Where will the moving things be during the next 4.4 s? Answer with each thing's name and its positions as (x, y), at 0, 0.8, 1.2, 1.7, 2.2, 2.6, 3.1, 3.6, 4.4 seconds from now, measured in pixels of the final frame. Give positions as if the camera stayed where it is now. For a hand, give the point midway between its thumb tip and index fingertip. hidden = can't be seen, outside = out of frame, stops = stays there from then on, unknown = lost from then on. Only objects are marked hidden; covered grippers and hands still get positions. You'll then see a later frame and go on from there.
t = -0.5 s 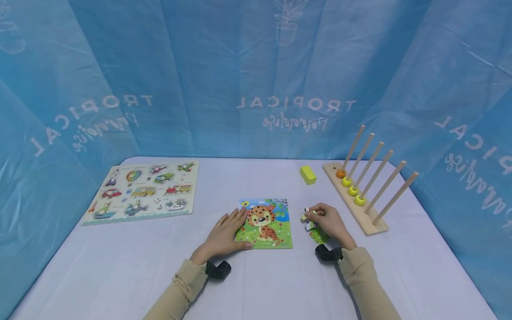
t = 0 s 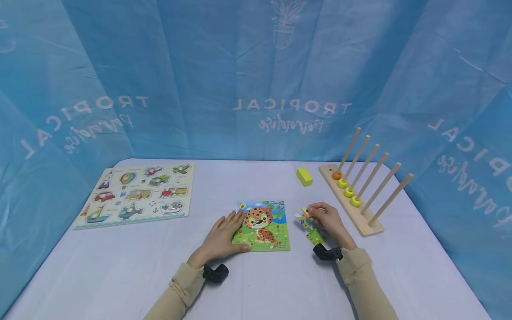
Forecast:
jigsaw piece with green, white and orange pattern: (305, 219) (252, 222) (249, 224) stops
green jigsaw corner piece: (315, 237) (315, 237) (315, 237) (315, 237) (315, 237) (315, 237) (315, 237) (315, 237) (294, 217)
right hand: (301, 208) (256, 215) (249, 220) (247, 219) (247, 220) (247, 218) (253, 215) (310, 215) (291, 217)

